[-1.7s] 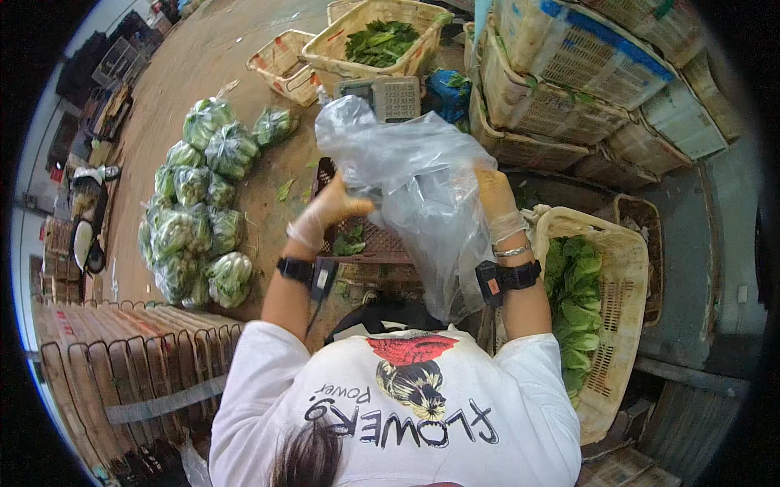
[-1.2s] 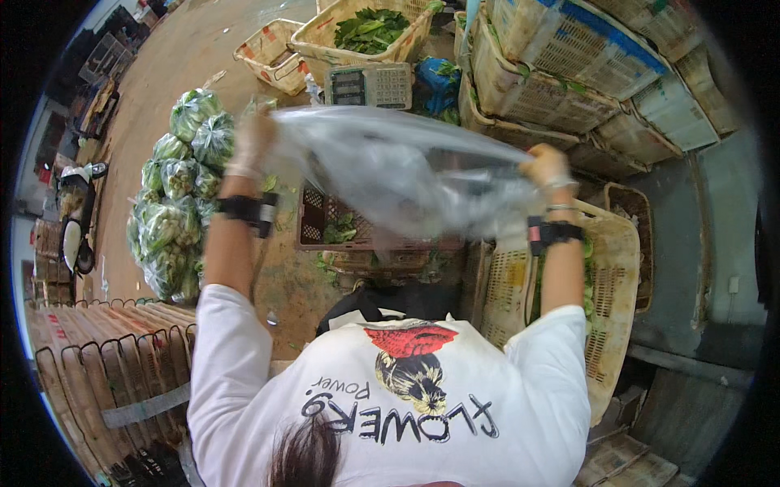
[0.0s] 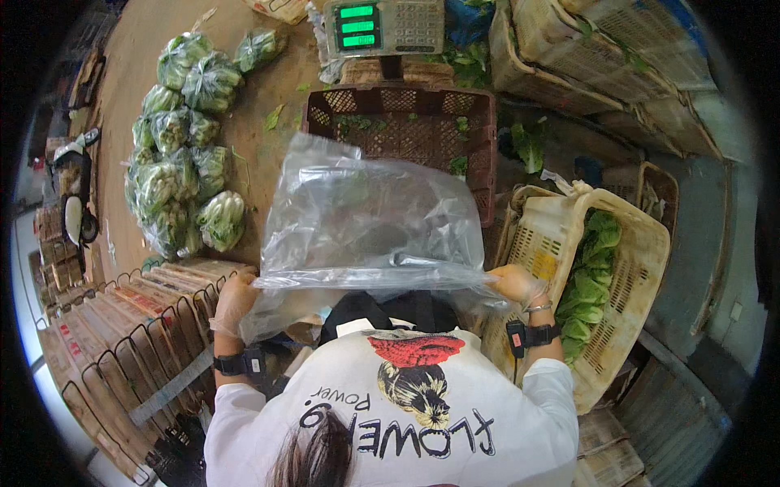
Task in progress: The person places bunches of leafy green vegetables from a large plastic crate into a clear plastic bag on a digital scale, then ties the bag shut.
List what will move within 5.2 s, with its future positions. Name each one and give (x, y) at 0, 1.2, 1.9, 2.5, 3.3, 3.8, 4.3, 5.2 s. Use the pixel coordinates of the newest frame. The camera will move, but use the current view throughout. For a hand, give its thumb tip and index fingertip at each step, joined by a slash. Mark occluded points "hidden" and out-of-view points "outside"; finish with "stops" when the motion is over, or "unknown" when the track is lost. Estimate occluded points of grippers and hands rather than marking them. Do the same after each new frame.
clear plastic bag: (369, 231) (387, 206) (405, 177) (403, 183) (405, 186) (405, 166) (368, 110) (368, 110)
bunch of leafy greens: (600, 231) (600, 231) (600, 231) (600, 231) (600, 231) (600, 231) (600, 231) (580, 242)
left hand: (260, 286)/(256, 286) (273, 200)/(273, 204) (351, 156)/(358, 146) (371, 161)/(382, 143) (333, 169)/(335, 158) (392, 96)/(396, 84) (493, 143)/(481, 156) (601, 241)/(604, 218)
right hand: (488, 280)/(486, 279) (488, 241)/(493, 234) (446, 132)/(451, 130) (435, 184)/(445, 175) (437, 177)/(447, 151) (415, 119)/(426, 112) (577, 270)/(566, 253) (600, 259)/(600, 266)

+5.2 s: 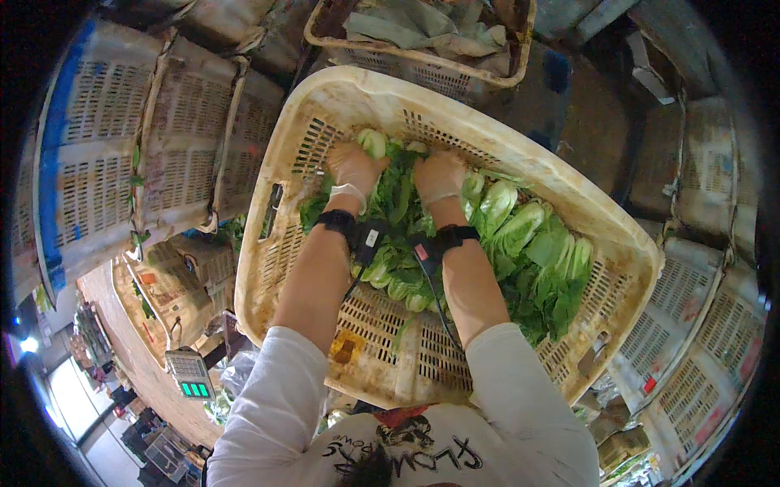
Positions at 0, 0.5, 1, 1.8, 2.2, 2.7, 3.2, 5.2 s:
bunch of leafy greens: (392, 189) (391, 187) (387, 187) (383, 192) (385, 191) (396, 194) (194, 465) (278, 386)
left hand: (388, 160)/(352, 153) (392, 157)/(367, 143) (379, 143)/(378, 134) (369, 140)/(368, 140) (376, 151)/(373, 140) (382, 182)/(381, 149) (227, 480)/(169, 434) (261, 386)/(257, 362)
right hand: (418, 163)/(436, 151) (403, 174)/(432, 157) (402, 159)/(428, 156) (406, 172)/(425, 161) (407, 161)/(433, 150) (422, 183)/(449, 154) (258, 447)/(195, 454) (294, 414)/(292, 404)

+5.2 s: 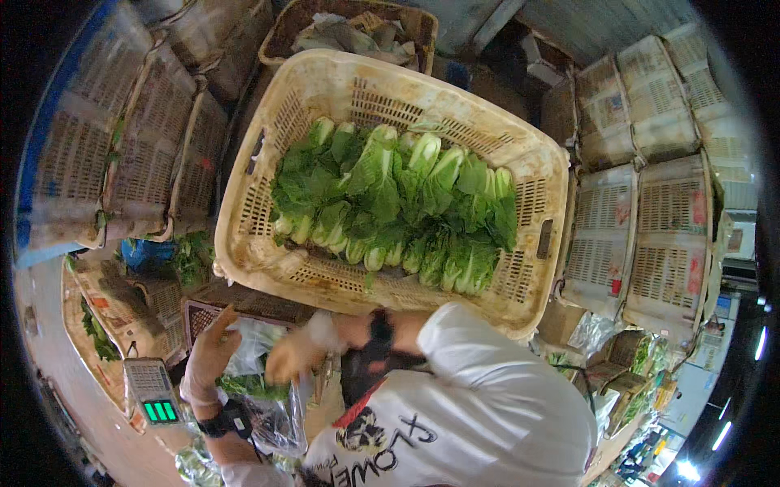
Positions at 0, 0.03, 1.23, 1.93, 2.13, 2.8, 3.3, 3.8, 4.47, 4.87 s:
bunch of leafy greens: (405, 177) (405, 177) (412, 181) (406, 180) (408, 177) (412, 155) (275, 252) (241, 449) (257, 414) (263, 402)
left hand: (242, 342)/(235, 319) (249, 333)/(246, 314) (397, 140)/(377, 133) (369, 136)/(373, 146) (371, 131)/(378, 143) (369, 123)/(379, 130) (216, 216)/(230, 166) (266, 446)/(257, 428) (283, 430)/(264, 414) (279, 417)/(274, 407)
right hand: (282, 373)/(277, 372) (290, 337)/(281, 338) (435, 168)/(455, 153) (427, 190)/(444, 155) (428, 197)/(445, 159) (433, 193)/(451, 141) (375, 253)/(199, 100) (222, 467)/(207, 453) (243, 407)/(247, 401) (240, 392)/(227, 390)

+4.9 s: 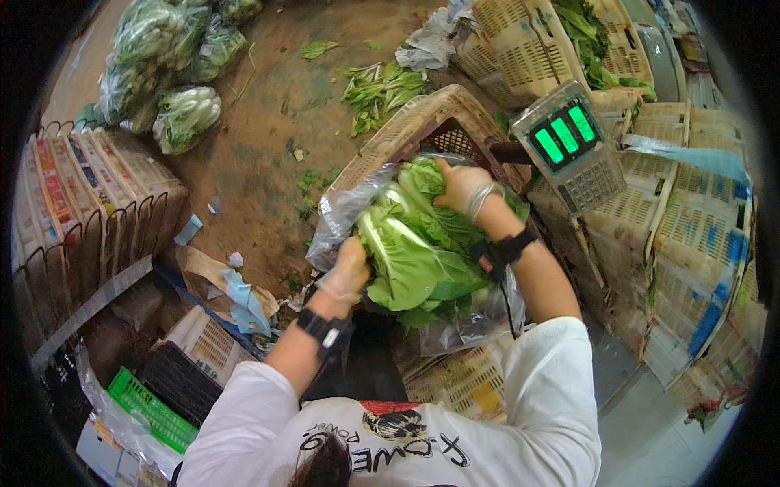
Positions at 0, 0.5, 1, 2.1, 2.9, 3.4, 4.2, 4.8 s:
clear plastic bag: (341, 225) (485, 273) (460, 251) (448, 248) (458, 271) (468, 229) stops
bunch of leafy greens: (417, 241) (439, 248) (439, 255) (453, 252) (456, 272) stops
bunch of leafy greens: (426, 436) (426, 436) (426, 436) (426, 436) (426, 436) (436, 426) (438, 406) (426, 409)
left hand: (369, 224)/(384, 222) (410, 158)/(420, 149) (441, 142)/(435, 140) (394, 264)/(454, 243) (371, 219)/(437, 207) (499, 441)/(492, 435) (461, 400)/(461, 389) (443, 415)/(455, 391)
right hand: (441, 202)/(443, 162) (399, 247)/(431, 195) (401, 252)/(426, 206) (457, 313)/(455, 317) (531, 361)/(542, 344) (425, 436)/(431, 443) (464, 457)/(462, 452) (431, 426)/(415, 429)

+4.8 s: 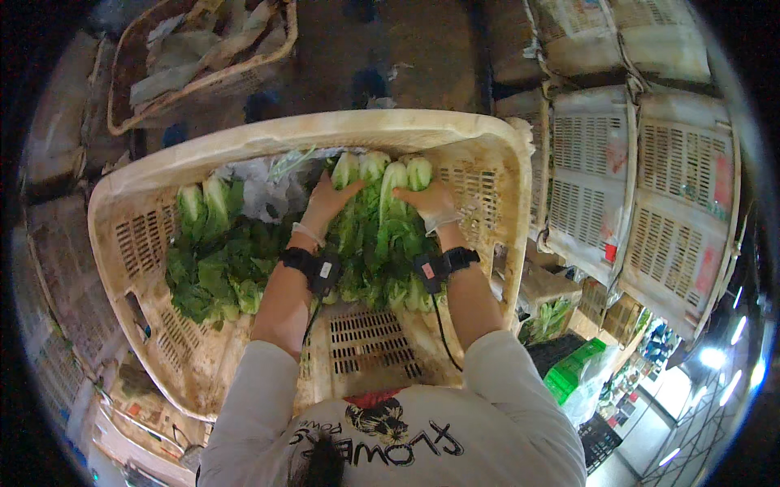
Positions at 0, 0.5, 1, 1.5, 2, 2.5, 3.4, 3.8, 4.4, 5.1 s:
clear plastic bag: (257, 439) (257, 439) (257, 439) (257, 439) (257, 439) (257, 439) (257, 439) (257, 439) (255, 453) (265, 482)
bunch of leafy greens: (378, 213) (360, 213) (368, 212) (373, 220) (393, 259) outside (265, 424) (253, 422) (254, 430) (244, 431)
left hand: (363, 184)/(323, 173) (312, 173)/(313, 182) (325, 162)/(329, 176) (353, 217)/(346, 203) (370, 342)/(343, 249) outside (246, 425)/(228, 407) (276, 422)/(234, 418) (280, 419)/(242, 419) (277, 442)/(266, 431)
right hand: (396, 193)/(430, 173) (350, 220)/(393, 182) (396, 187)/(426, 162) (393, 223)/(419, 180) (441, 324)/(461, 264) outside (270, 400)/(268, 382) (259, 404)/(263, 374) (186, 415)/(191, 418) outside

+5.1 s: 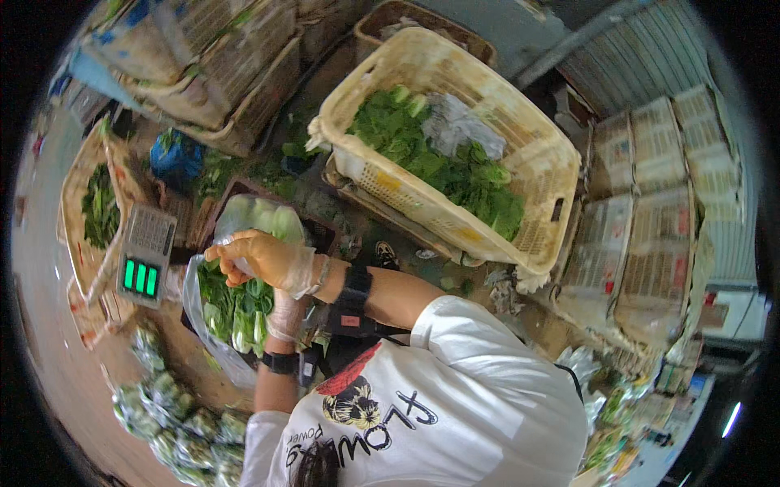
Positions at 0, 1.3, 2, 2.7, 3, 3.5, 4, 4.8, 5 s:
clear plastic bag: (244, 280) (280, 202) stops
bunch of leafy greens: (490, 209) (483, 228) (481, 233) (482, 223) (488, 215) (546, 168) (371, 194) (249, 309) (247, 310)
left hand: (303, 266)/(303, 249) (441, 240)/(440, 241) (468, 234)/(458, 250) (472, 206)/(456, 225) (480, 207)/(466, 221) (505, 178)/(507, 167) (312, 265)/(235, 182) (230, 306)/(227, 302) (228, 311)/(215, 305)
right hand: (219, 248)/(210, 259) (474, 264)/(480, 263) (474, 260)/(475, 267) (491, 251)/(488, 253) (498, 231)/(489, 240) (518, 202)/(511, 202) (397, 253)/(383, 243) (271, 330)/(278, 310) (265, 328)/(279, 331)

